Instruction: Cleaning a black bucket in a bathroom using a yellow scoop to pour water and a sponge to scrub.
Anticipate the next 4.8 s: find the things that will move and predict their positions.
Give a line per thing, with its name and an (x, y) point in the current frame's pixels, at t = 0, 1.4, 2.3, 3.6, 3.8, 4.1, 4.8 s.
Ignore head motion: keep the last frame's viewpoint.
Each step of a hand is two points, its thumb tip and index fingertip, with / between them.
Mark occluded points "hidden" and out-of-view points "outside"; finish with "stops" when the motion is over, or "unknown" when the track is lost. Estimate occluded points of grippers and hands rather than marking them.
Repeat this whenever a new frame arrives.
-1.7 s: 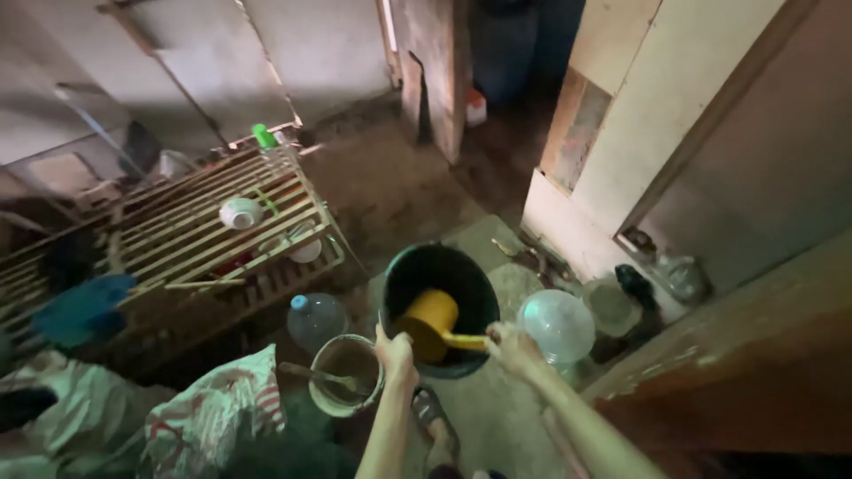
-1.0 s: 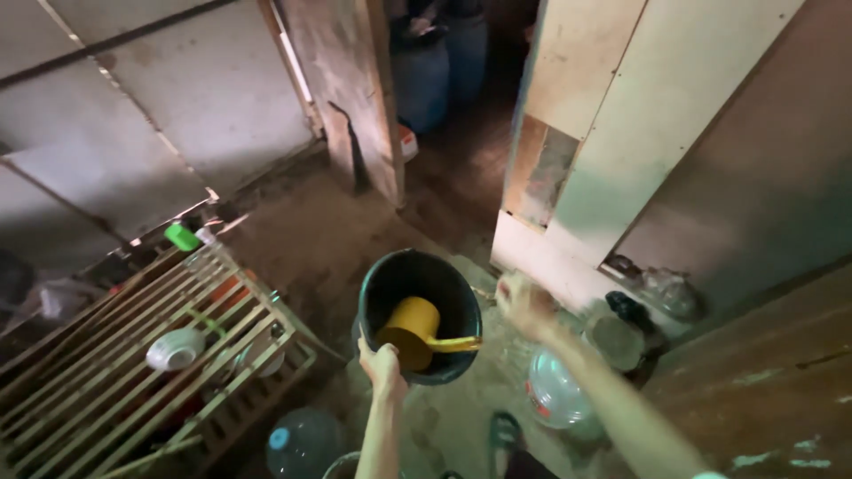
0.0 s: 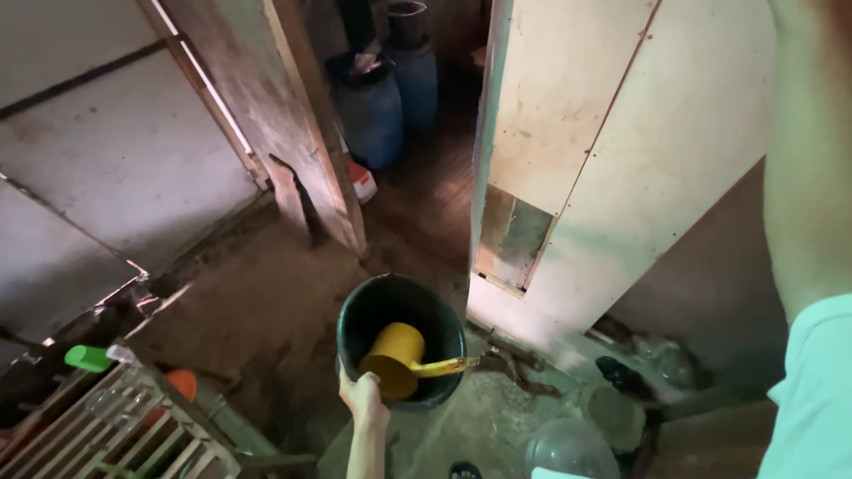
black bucket: (401, 342) (333, 346) (358, 282) (399, 208) (398, 184) (396, 158) (408, 142)
yellow plastic scoop: (394, 359) (321, 363) (349, 294) (392, 217) (394, 197) (391, 169) (406, 153)
left hand: (375, 377)/(345, 346) (300, 382)/(279, 347) (323, 301)/(317, 273) (358, 212)/(358, 194) (359, 187)/(361, 175) (360, 155)/(359, 145) (376, 134)/(375, 132)
right hand: (533, 181)/(534, 181) (356, 392)/(359, 376) (369, 322)/(376, 311) (429, 240)/(450, 236) (428, 215)/(446, 212) (423, 184)/(436, 181) (435, 173)/(453, 171)

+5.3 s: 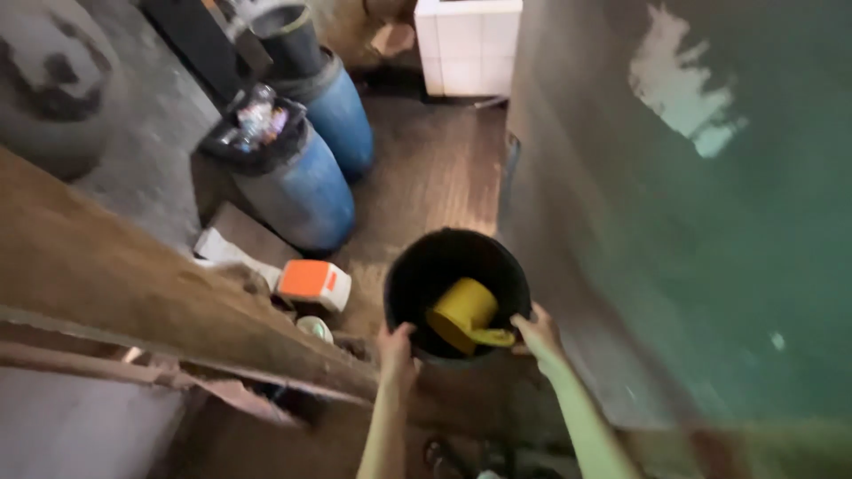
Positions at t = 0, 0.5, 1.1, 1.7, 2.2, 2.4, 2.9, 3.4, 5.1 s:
black bucket: (457, 295) (439, 275) (419, 253) (441, 212) (425, 189) (414, 174) (399, 146) (415, 128) (433, 100)
yellow plastic scoop: (463, 314) (445, 291) (425, 265) (446, 225) (429, 200) (418, 184) (402, 152) (420, 132) (431, 106)
left hand: (411, 324)/(404, 310) (393, 294)/(390, 280) (372, 263)/(371, 260) (401, 224)/(398, 214) (389, 199)/(386, 192) (380, 188)/(377, 181) (371, 160)/(370, 159) (391, 147)/(390, 146) (408, 116)/(407, 112)
right hand: (513, 317)/(519, 298) (484, 300)/(492, 299) (457, 273)/(463, 272) (478, 229)/(480, 229) (461, 208)/(462, 208) (448, 186)/(448, 186) (431, 154)/(432, 153) (445, 132)/(446, 131) unknown

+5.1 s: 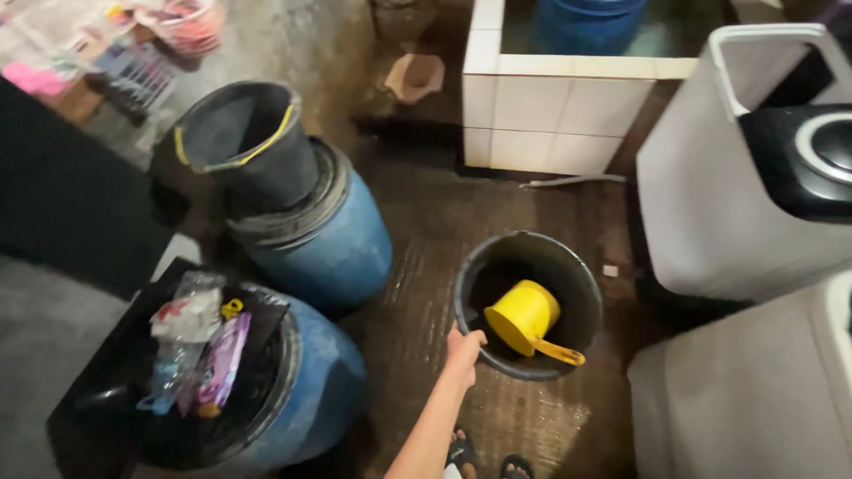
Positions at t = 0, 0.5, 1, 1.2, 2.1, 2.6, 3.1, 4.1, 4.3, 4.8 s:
black bucket: (527, 305) (521, 294) (517, 286) (526, 288) (530, 278) (457, 285) (369, 427) outside outside outside
yellow plastic scoop: (523, 317) (514, 308) (510, 304) (518, 303) (528, 292) (465, 301) (391, 428) outside outside outside
left hand: (482, 337)/(477, 316) (479, 331)/(470, 309) (477, 326)/(468, 301) (480, 323)/(471, 302) (473, 300)/(479, 294) (403, 401)/(387, 397) outside outside outside outside

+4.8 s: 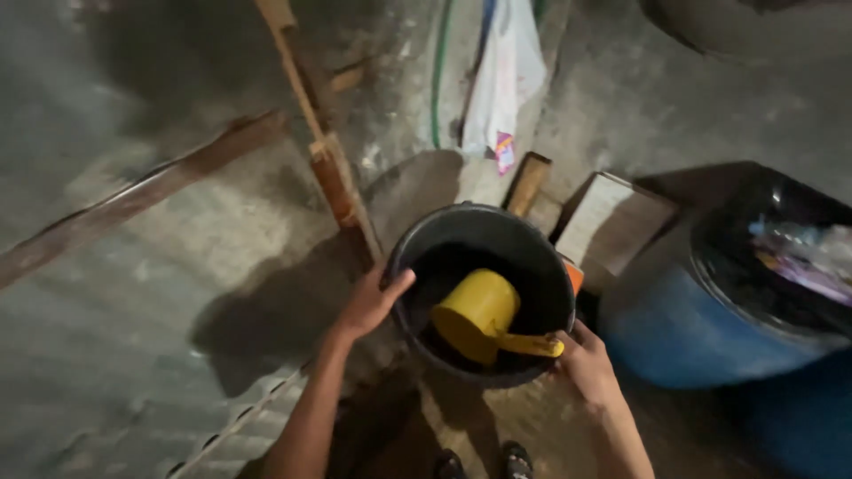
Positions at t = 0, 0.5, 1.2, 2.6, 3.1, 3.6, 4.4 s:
black bucket: (481, 294) (389, 283) (316, 240) (349, 289) (435, 305) (520, 334) (622, 404)
yellow plastic scoop: (477, 314) (391, 304) (325, 256) (366, 276) (454, 306) (532, 336) (633, 417)
green metal door with wooden frame: (153, 226) (78, 215) (4, 171) (158, 192) (158, 192) hidden hidden
left hand: (407, 272)/(406, 256) (317, 291)/(304, 273) (245, 229)/(223, 218) (288, 288)/(276, 289) (382, 296)/(364, 292) (473, 302)/(458, 293) (579, 352)/(570, 348)
right hand: (555, 328)/(547, 319) (436, 219)/(448, 197) (288, 30)/outside (365, 261)/(363, 247) (453, 329)/(453, 314) (519, 363)/(522, 351) (607, 441)/(614, 427)

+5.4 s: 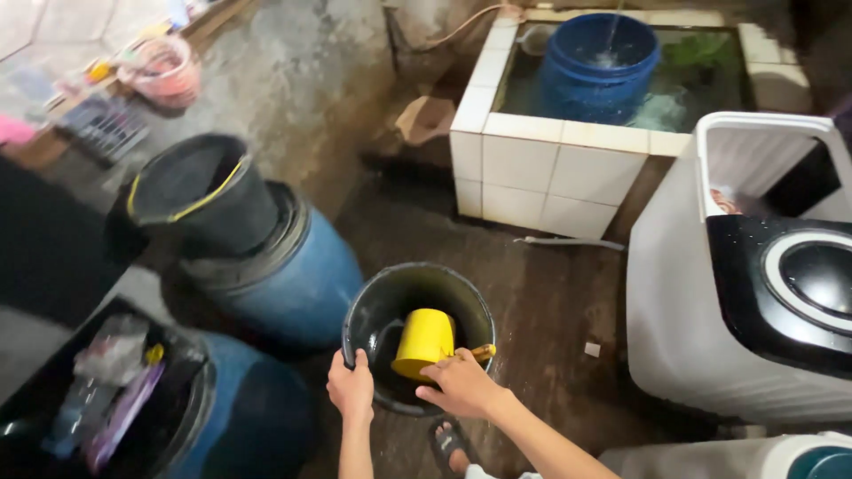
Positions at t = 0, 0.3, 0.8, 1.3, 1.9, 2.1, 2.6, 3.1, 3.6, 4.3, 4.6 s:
black bucket: (418, 338) (438, 304) (465, 271) (481, 225) (486, 164) (486, 148) (480, 124) (479, 106) (480, 87) (475, 64) (475, 64)
yellow plastic scoop: (425, 343) (442, 309) (465, 276) (479, 235) (486, 171) (486, 155) (480, 128) (481, 113) (483, 88) stops
left hand: (360, 350)/(353, 348) (383, 303)/(376, 301) (413, 252)/(409, 251) (440, 204)/(434, 205) (449, 154)/(442, 155) (449, 139)/(442, 140) (447, 116)/(441, 117) (452, 111)/(449, 116) (419, 111)/(423, 113) (331, 143)/(324, 145) (308, 143)/(301, 141)
right hand: (420, 393)/(424, 374) (436, 346)/(439, 328) (455, 294)/(460, 280) (495, 233)/(498, 226) (501, 168)/(502, 162) (496, 150)/(496, 143) (484, 119)/(482, 113) (484, 104)/(484, 98) (457, 98)/(454, 94) (361, 135)/(356, 134) (329, 125)/(322, 124)

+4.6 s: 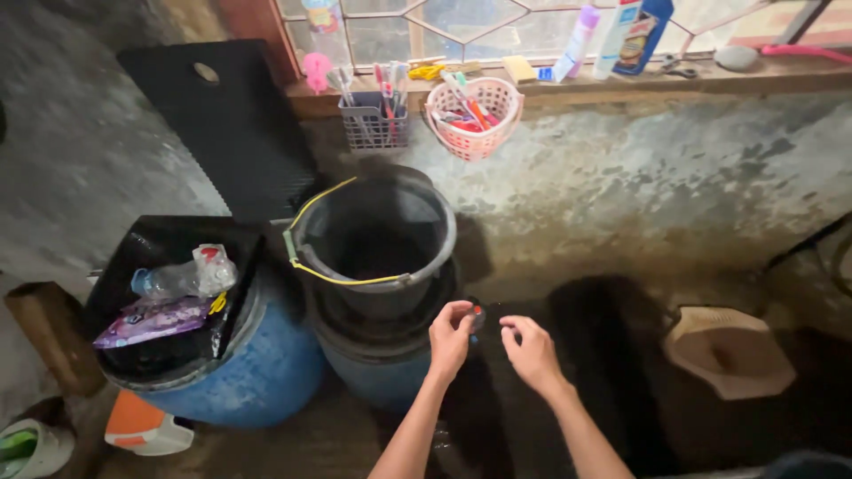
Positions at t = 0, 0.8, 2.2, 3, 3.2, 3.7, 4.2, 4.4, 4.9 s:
small cream scrub brush: (519, 68) (540, 60) (543, 176) (667, 314) (729, 379) outside outside stops
left hand: (469, 315)/(468, 305) (507, 222)/(509, 209) (505, 235)/(508, 225) (664, 310)/(662, 295) (728, 381)/(726, 359) outside/(816, 464) outside/(772, 461) outside/(773, 462) outside/(772, 462)
right hand: (506, 330)/(505, 319) (541, 76)/(546, 72) (555, 190)/(555, 179) (664, 335)/(661, 327) (722, 399)/(719, 390) outside outside outside outside

